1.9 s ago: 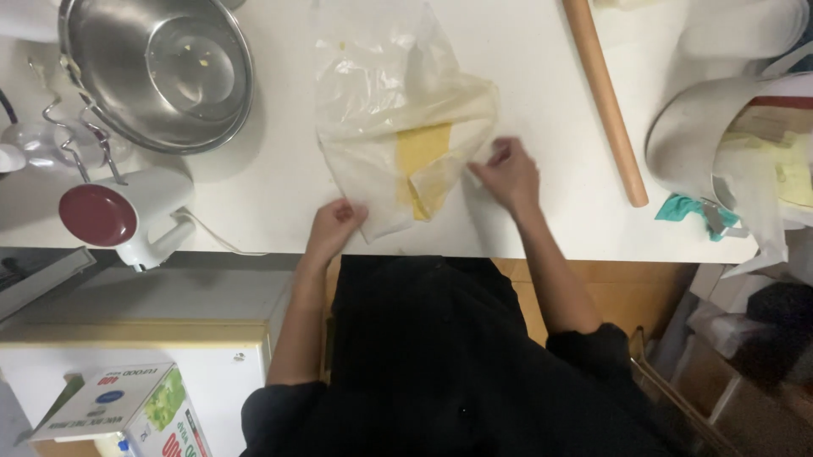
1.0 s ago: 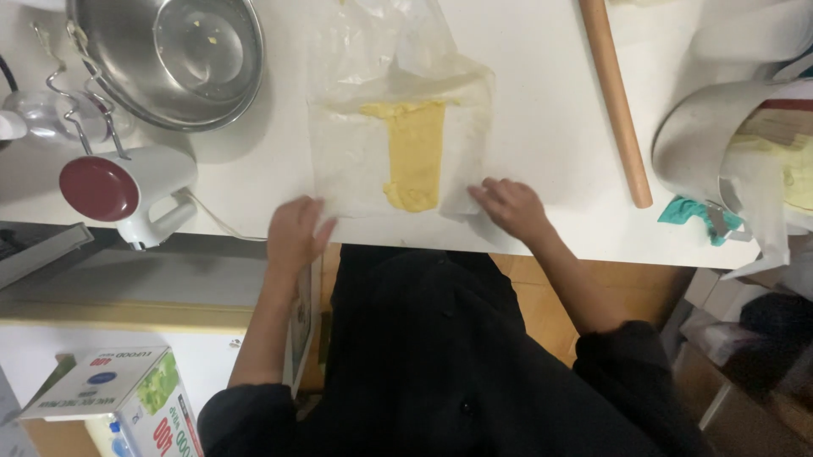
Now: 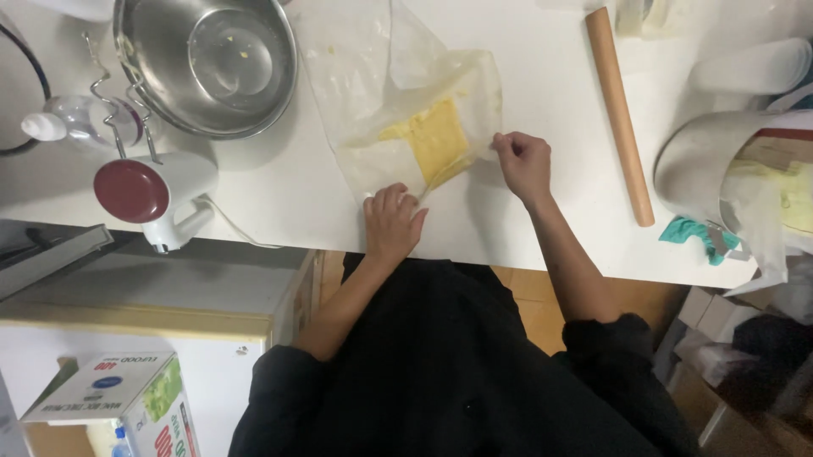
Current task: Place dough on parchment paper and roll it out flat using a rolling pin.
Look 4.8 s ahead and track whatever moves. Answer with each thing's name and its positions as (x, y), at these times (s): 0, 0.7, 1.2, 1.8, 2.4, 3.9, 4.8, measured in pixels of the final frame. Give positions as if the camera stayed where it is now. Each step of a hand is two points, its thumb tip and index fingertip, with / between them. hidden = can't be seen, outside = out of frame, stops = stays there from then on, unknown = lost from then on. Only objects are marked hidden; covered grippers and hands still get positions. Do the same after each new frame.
translucent parchment paper sheet: (400, 108) (402, 98) (402, 97) (401, 94) (418, 102) (441, 140) (457, 92)
yellow dough: (436, 141) (428, 127) (435, 131) (431, 125) (437, 138) (444, 182) (460, 119)
left hand: (424, 212)/(413, 202) (475, 177)/(456, 132) (443, 190)/(415, 148) (474, 183)/(449, 136) (444, 209)/(439, 172) (347, 200)/(328, 183) outside
right hand: (497, 137)/(495, 149) (496, 126)/(508, 135) (497, 120)/(506, 129) (496, 138)/(495, 134) (493, 197)/(490, 194) (527, 203)/(524, 194) (608, 96)/(607, 97)

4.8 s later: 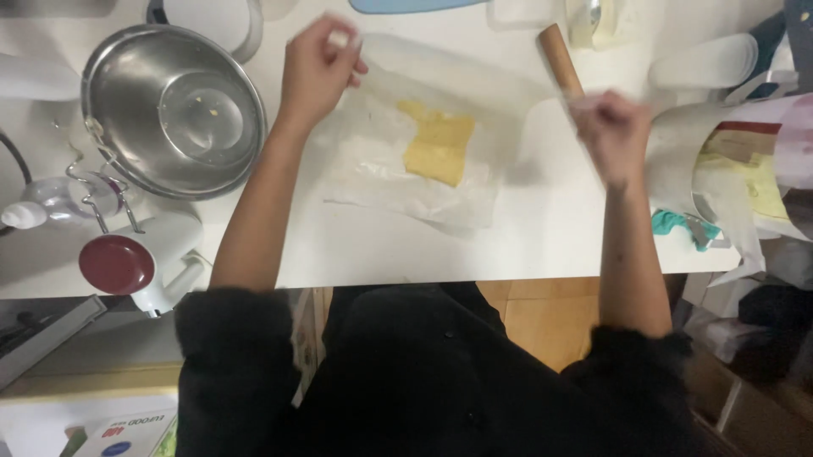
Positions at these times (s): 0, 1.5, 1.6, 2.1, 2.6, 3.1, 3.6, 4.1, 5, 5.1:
translucent parchment paper sheet: (432, 121) (429, 147) (430, 144) (430, 147) (419, 155) (420, 157) (419, 157) (412, 152) (422, 142) (422, 142)
yellow dough: (438, 146) (439, 135) (438, 132) (443, 131) (434, 137) (429, 139) (429, 139) (442, 146) (438, 162) (438, 162)
wooden rolling pin: (588, 123) (588, 123) (588, 123) (588, 123) (583, 122) (469, 181) (471, 151) (479, 151) (479, 188) (483, 177)
left hand: (358, 41)/(357, 41) (362, 71)/(352, 87) (356, 66)/(341, 68) (410, 123)/(392, 77) (437, 207)/(457, 178) (455, 242)/(457, 208) (459, 246)/(462, 204) (432, 186)/(405, 151) (421, 191)/(405, 145) (426, 172)/(406, 124)
right hand: (577, 108)/(576, 110) (512, 118)/(515, 129) (512, 119)/(519, 133) (479, 143)/(500, 110) (570, 133)/(595, 108) (457, 199)/(444, 171) (443, 120)/(461, 84) (465, 165)/(473, 145) (461, 192)/(485, 155) (465, 169)/(493, 134)

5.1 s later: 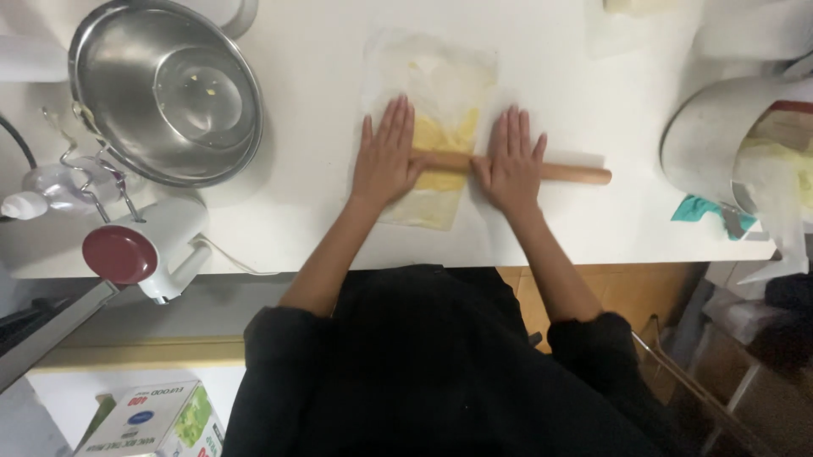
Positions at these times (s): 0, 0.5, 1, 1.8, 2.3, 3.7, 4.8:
translucent parchment paper sheet: (426, 127) (426, 127) (426, 127) (419, 131) (413, 130) (415, 136) (410, 163)
yellow dough: (442, 149) (442, 149) (442, 149) (422, 147) (420, 147) (422, 147) (401, 162)
wooden rolling pin: (493, 166) (502, 144) (509, 111) (498, 173) (488, 146) (496, 77) (462, 132)
left hand: (431, 160)/(410, 108) (432, 148)/(414, 103) (435, 117)/(412, 80) (383, 207)/(371, 176) (415, 155)/(381, 116) (464, 174)/(468, 132) (385, 127)/(351, 87)
right hand: (474, 156)/(506, 117) (475, 154)/(486, 116) (489, 80)/(509, 51) (461, 181)/(453, 164) (436, 141)/(444, 89) (479, 89)/(486, 59) (427, 110)/(431, 62)

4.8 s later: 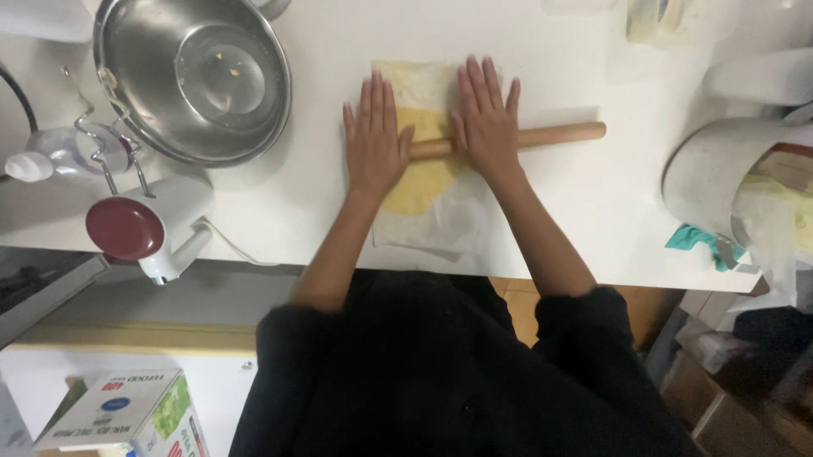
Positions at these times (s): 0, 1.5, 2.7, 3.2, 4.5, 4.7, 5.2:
translucent parchment paper sheet: (432, 165) (424, 125) (429, 110) (434, 106) (426, 104) (424, 96) (438, 129)
yellow dough: (423, 163) (448, 118) (458, 111) (458, 111) (448, 119) (440, 104) (463, 132)
wooden rolling pin: (489, 141) (536, 113) (526, 142) (490, 178) (574, 168) (541, 190) (454, 202)
left hand: (412, 127)/(384, 83) (399, 161)/(420, 145) (448, 205)/(393, 145) (436, 185)/(390, 133) (389, 177)/(366, 96) (383, 163)/(368, 112) (423, 187)/(395, 117)
right hand: (455, 115)/(466, 68) (522, 120)/(529, 94) (532, 87)/(568, 61) (470, 172)/(472, 148) (551, 152)/(556, 127) (506, 178)/(497, 163) (435, 180)/(451, 150)

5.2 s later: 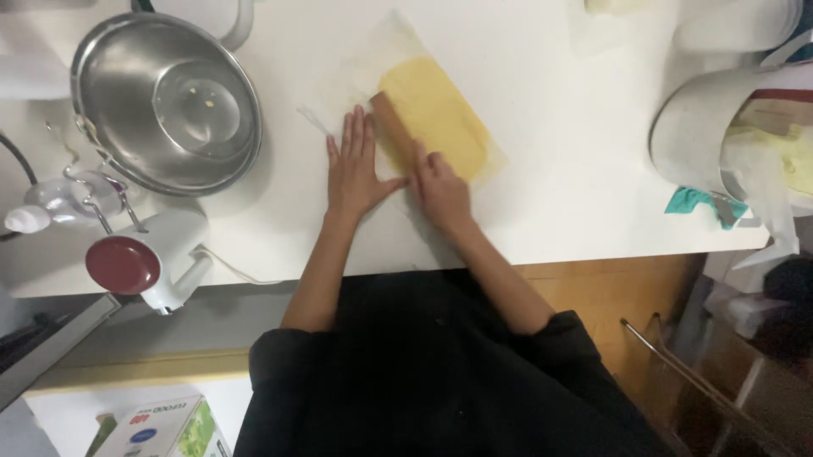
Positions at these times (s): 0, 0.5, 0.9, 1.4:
wooden rolling pin: (436, 190) (473, 183) (498, 189) (515, 180)
left hand: (404, 181)/(363, 116) (409, 191)/(359, 114) (415, 190)/(360, 119) (436, 212)/(381, 149)
right hand: (413, 172)/(423, 138) (460, 158)/(484, 128) (492, 168)/(519, 141) (495, 155)/(512, 121)

